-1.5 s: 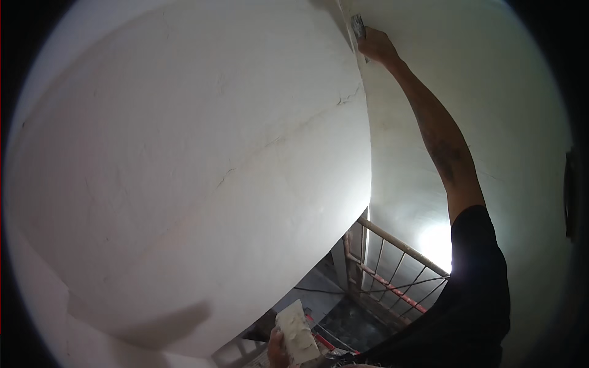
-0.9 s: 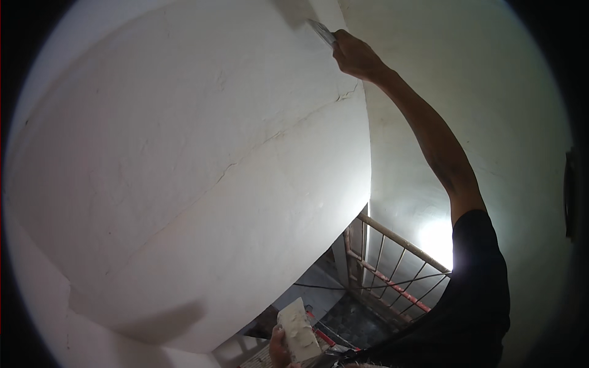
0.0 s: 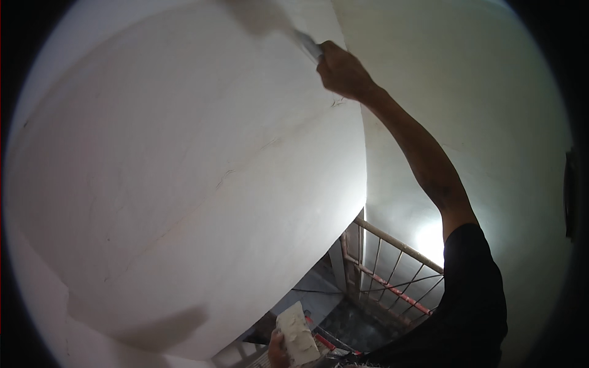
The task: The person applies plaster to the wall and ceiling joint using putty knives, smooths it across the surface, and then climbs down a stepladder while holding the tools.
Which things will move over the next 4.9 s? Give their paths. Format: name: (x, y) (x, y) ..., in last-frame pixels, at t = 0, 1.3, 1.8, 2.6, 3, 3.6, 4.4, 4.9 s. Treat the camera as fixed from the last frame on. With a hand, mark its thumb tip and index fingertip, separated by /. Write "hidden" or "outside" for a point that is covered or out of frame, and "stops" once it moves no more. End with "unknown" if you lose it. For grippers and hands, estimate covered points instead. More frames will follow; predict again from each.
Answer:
dark metal putty knife: (307, 43) (348, 99) (348, 250) (357, 268) (356, 272) (360, 275) (351, 282) (375, 291)
plaster-covered putty knife: (297, 334) (298, 291) (302, 254) (323, 250) (333, 283) (330, 279) (341, 284) (341, 283)
left hand: (278, 332)/(286, 321) (273, 287)/(285, 276) (274, 246)/(287, 235) (296, 279)/(287, 263) (316, 301)/(318, 290) (303, 292)/(312, 287) (319, 275)/(332, 271) (320, 273)/(331, 272)
right hand: (323, 63)/(325, 60) (362, 105)/(351, 101) (366, 254)/(342, 247) (375, 267)/(363, 256) (373, 269)/(358, 256) (376, 275)/(362, 262) (356, 293)/(346, 275) (378, 303)/(366, 289)

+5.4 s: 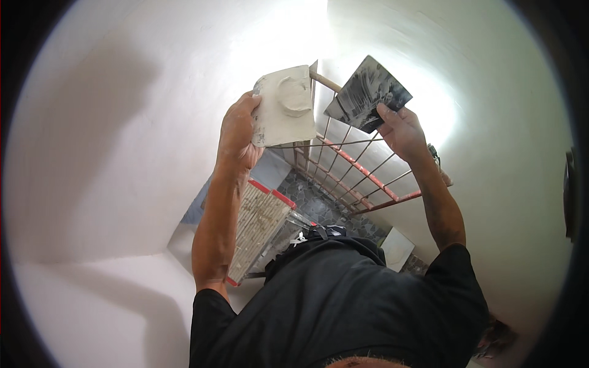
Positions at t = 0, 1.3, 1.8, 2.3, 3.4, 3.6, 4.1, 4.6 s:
dark metal putty knife: (368, 95) (365, 54) (374, 66) (350, 76) hidden hidden hidden hidden
plaster-covered putty knife: (284, 106) (261, 65) (265, 48) (275, 59) (285, 97) (264, 133) (247, 165) (245, 168)
left hand: (257, 95)/(272, 92) (232, 50)/(255, 43) (230, 30)/(256, 27) (241, 37)/(263, 33) (259, 85)/(272, 79) (238, 128)/(244, 120) (221, 165)/(219, 154) (214, 168)/(211, 158)
right hand: (378, 112)/(372, 106) (378, 88)/(363, 57) (396, 85)/(374, 57) (382, 80)/(348, 60) unknown

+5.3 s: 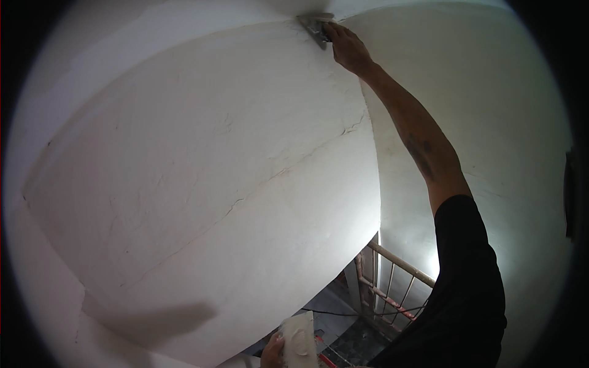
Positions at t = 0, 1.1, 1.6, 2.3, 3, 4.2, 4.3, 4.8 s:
dark metal putty knife: (317, 28) (319, 32) (313, 25) (340, 109) (314, 43) (312, 28) (313, 28) (322, 61)
left hand: (291, 337)/(292, 327) (286, 340)/(288, 331) (287, 345)/(291, 337) (281, 336)/(286, 328) (290, 343)/(294, 335) (277, 345)/(283, 338) (278, 345)/(283, 338) (289, 347)/(295, 340)
right hand: (335, 39)/(325, 23) (335, 40)/(326, 25) (336, 39)/(318, 21) (355, 121)/(344, 97) (335, 53)/(322, 38) (331, 37)/(318, 22) (331, 37)/(318, 22) (343, 73)/(328, 50)

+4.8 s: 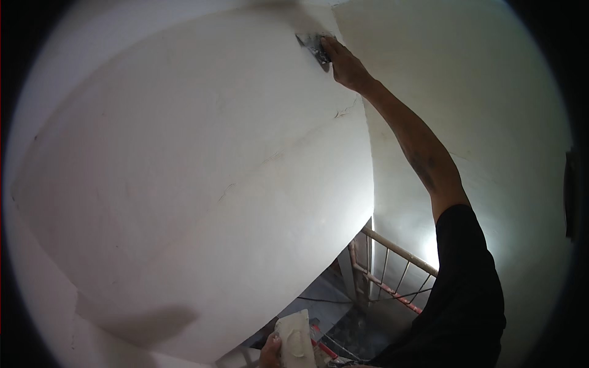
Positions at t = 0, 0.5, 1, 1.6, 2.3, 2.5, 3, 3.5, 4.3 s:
dark metal putty knife: (316, 49) (338, 118) (363, 203) (349, 276) (341, 300) (340, 275) (296, 14) (285, 14) (291, 35)
plaster-covered putty knife: (294, 339) (294, 334) (294, 299) (313, 273) (320, 281) (307, 273) (307, 307) (301, 322) (302, 324)
left hand: (289, 335)/(294, 328) (276, 332)/(286, 324) (274, 296)/(284, 286) (288, 269)/(301, 258) (299, 273)/(311, 263) (288, 271)/(300, 261) (286, 303)/(296, 294) (277, 320)/(286, 311) (280, 321)/(287, 314)
right hand: (336, 61)/(322, 38) (356, 130)/(346, 110) (370, 215)/(368, 219) (359, 275)/(332, 270) (361, 288)/(339, 292) (371, 247)/(352, 255) (319, 22)/(309, 16) (310, 23)/(296, 10) (314, 45)/(295, 22)

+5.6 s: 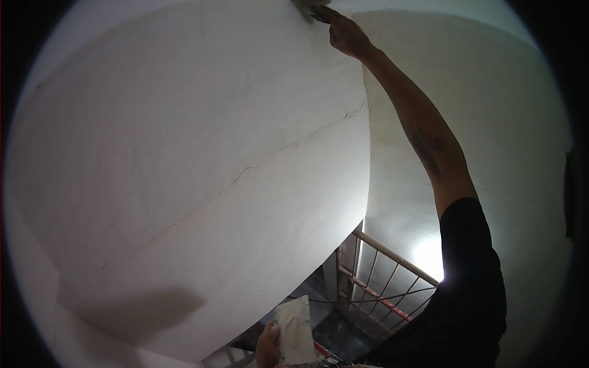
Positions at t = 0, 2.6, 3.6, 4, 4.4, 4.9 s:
dark metal putty knife: (311, 9) (323, 22) (338, 135) (365, 263) (371, 301) (370, 303)
plaster-covered putty knife: (294, 331) (287, 336) (291, 324) (291, 318) stops
left hand: (272, 329)/(280, 323) (267, 335)/(276, 327) (276, 322)/(284, 312) (273, 317)/(281, 309) (275, 314)/(282, 305) (276, 312)/(286, 302)
right hand: (331, 22)/(314, 5) (342, 36)/(329, 15) (352, 149)/(342, 131) (372, 276)/(370, 267) (375, 310)/(373, 303) (372, 315)/(371, 310)

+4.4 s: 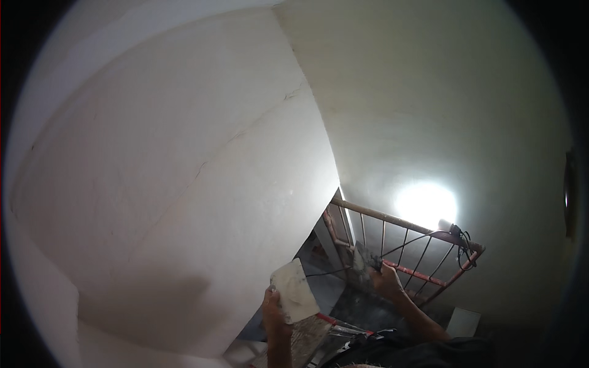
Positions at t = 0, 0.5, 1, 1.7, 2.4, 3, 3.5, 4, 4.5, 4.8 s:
dark metal putty knife: (365, 260) (365, 263) (363, 261) (358, 260) (359, 262) (326, 293) (326, 289) (328, 280) (350, 261) (331, 222)
plaster-covered putty knife: (294, 291) (297, 291) (295, 293) (293, 288) (287, 273) (294, 280) (294, 280) (303, 272) (322, 252) (325, 251)
left hand: (277, 292)/(282, 283) (278, 291)/(285, 280) (277, 295)/(282, 286) (274, 292)/(278, 281) (262, 274)/(266, 259) (273, 276)/(279, 260) (272, 277)/(278, 261) (283, 268)/(290, 256) (306, 251)/(315, 246) (307, 249)/(318, 243)
right hand: (371, 268)/(369, 262) (369, 273)/(368, 269) (367, 273)/(366, 269) (366, 271)/(363, 262) (368, 267)/(355, 260) (345, 293)/(324, 295) (345, 288)/(323, 293) (355, 266)/(328, 282) (365, 228)/(342, 243) (352, 212)/(352, 210)

